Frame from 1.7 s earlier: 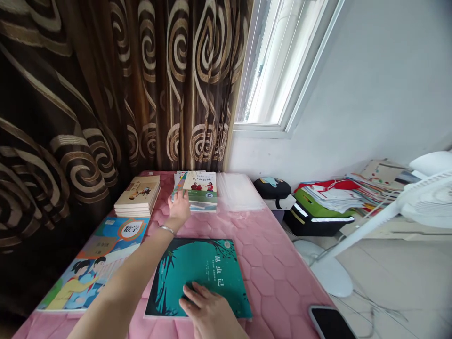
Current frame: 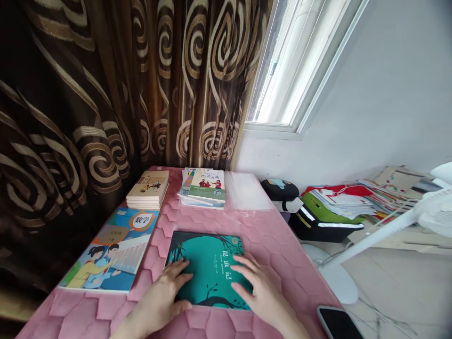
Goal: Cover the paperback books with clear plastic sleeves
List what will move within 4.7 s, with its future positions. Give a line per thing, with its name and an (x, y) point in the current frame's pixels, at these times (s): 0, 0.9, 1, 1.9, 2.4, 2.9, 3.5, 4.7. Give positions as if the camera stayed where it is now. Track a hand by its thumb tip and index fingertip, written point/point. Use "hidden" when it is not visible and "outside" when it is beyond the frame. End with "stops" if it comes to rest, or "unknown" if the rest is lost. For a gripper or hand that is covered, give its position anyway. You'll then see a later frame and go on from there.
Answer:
clear plastic book sleeve: (211, 220) (211, 220) (211, 220) (211, 220) (211, 220) (210, 216) (206, 213) (204, 215)
left hand: (185, 298)/(194, 273) (178, 302)/(191, 279) (176, 302)/(192, 281) (173, 243)/(170, 249) (179, 227)/(174, 236) (179, 201)/(176, 199) (179, 214)/(178, 215) (177, 224)/(174, 217)
right hand: (236, 281)/(230, 268) (237, 307)/(225, 291) (238, 307)/(225, 291) (235, 253)/(230, 249) (190, 247)/(183, 232) (191, 248)/(185, 231) (190, 250)/(186, 233) (208, 237)/(204, 230)

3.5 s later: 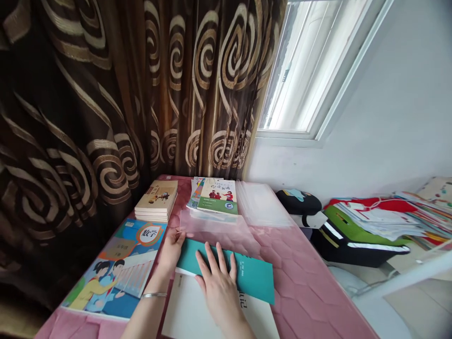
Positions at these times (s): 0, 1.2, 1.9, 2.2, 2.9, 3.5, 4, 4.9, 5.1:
left hand: (188, 231)/(187, 230) (186, 241)/(182, 232) stops
right hand: (200, 272)/(195, 252) (220, 259)/(215, 251) (252, 251)/(255, 243) (252, 251)/(255, 250) unknown

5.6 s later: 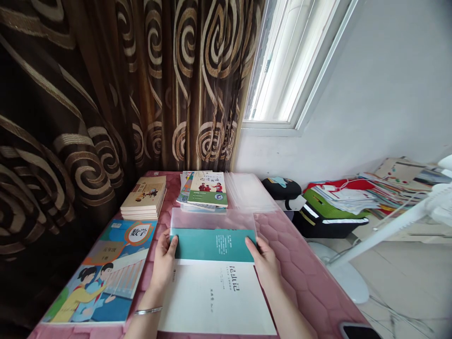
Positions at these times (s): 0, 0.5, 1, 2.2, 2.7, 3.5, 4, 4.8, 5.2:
right hand: (245, 239)/(247, 247) (245, 240)/(244, 242) (245, 240)/(246, 245) (245, 241)/(244, 241) (245, 240)/(243, 240) stops

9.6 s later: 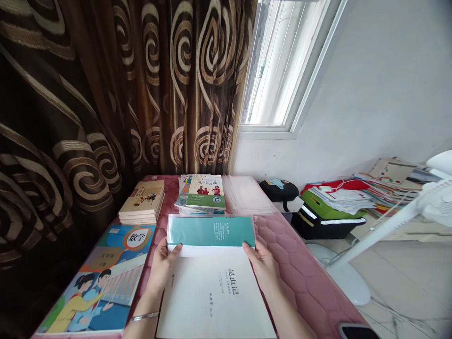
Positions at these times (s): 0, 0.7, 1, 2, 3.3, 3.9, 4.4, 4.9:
teal paperback book: (213, 276) (213, 275) (212, 275) (213, 274) (213, 270) (212, 271) (217, 301) (215, 299)
clear plastic book sleeve: (211, 227) (211, 228) (210, 227) (210, 226) (212, 216) (211, 216) (216, 241) (213, 239)
left hand: (183, 244)/(179, 238) (181, 244)/(179, 237) (181, 243)/(180, 236) (182, 243)/(180, 239) outside/(227, 311) (214, 324)/(225, 305) unknown
right hand: (243, 244)/(240, 241) (243, 244)/(239, 239) (243, 244)/(239, 241) (244, 244)/(241, 240) (243, 234)/(240, 233) (241, 230)/(240, 230) (244, 249)/(248, 258) (241, 245)/(241, 253)

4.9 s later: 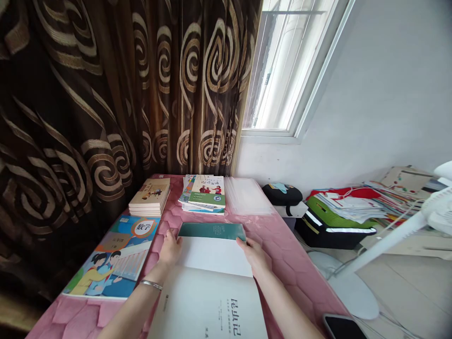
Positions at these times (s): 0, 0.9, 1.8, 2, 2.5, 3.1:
left hand: (177, 235)/(175, 228) (212, 240)/(209, 227) (191, 235)/(191, 223) (187, 234)/(185, 224) (209, 238)/(210, 225) (203, 238)/(203, 224)
right hand: (237, 237)/(237, 245) (238, 242)/(239, 234) (226, 236)/(234, 226) unknown

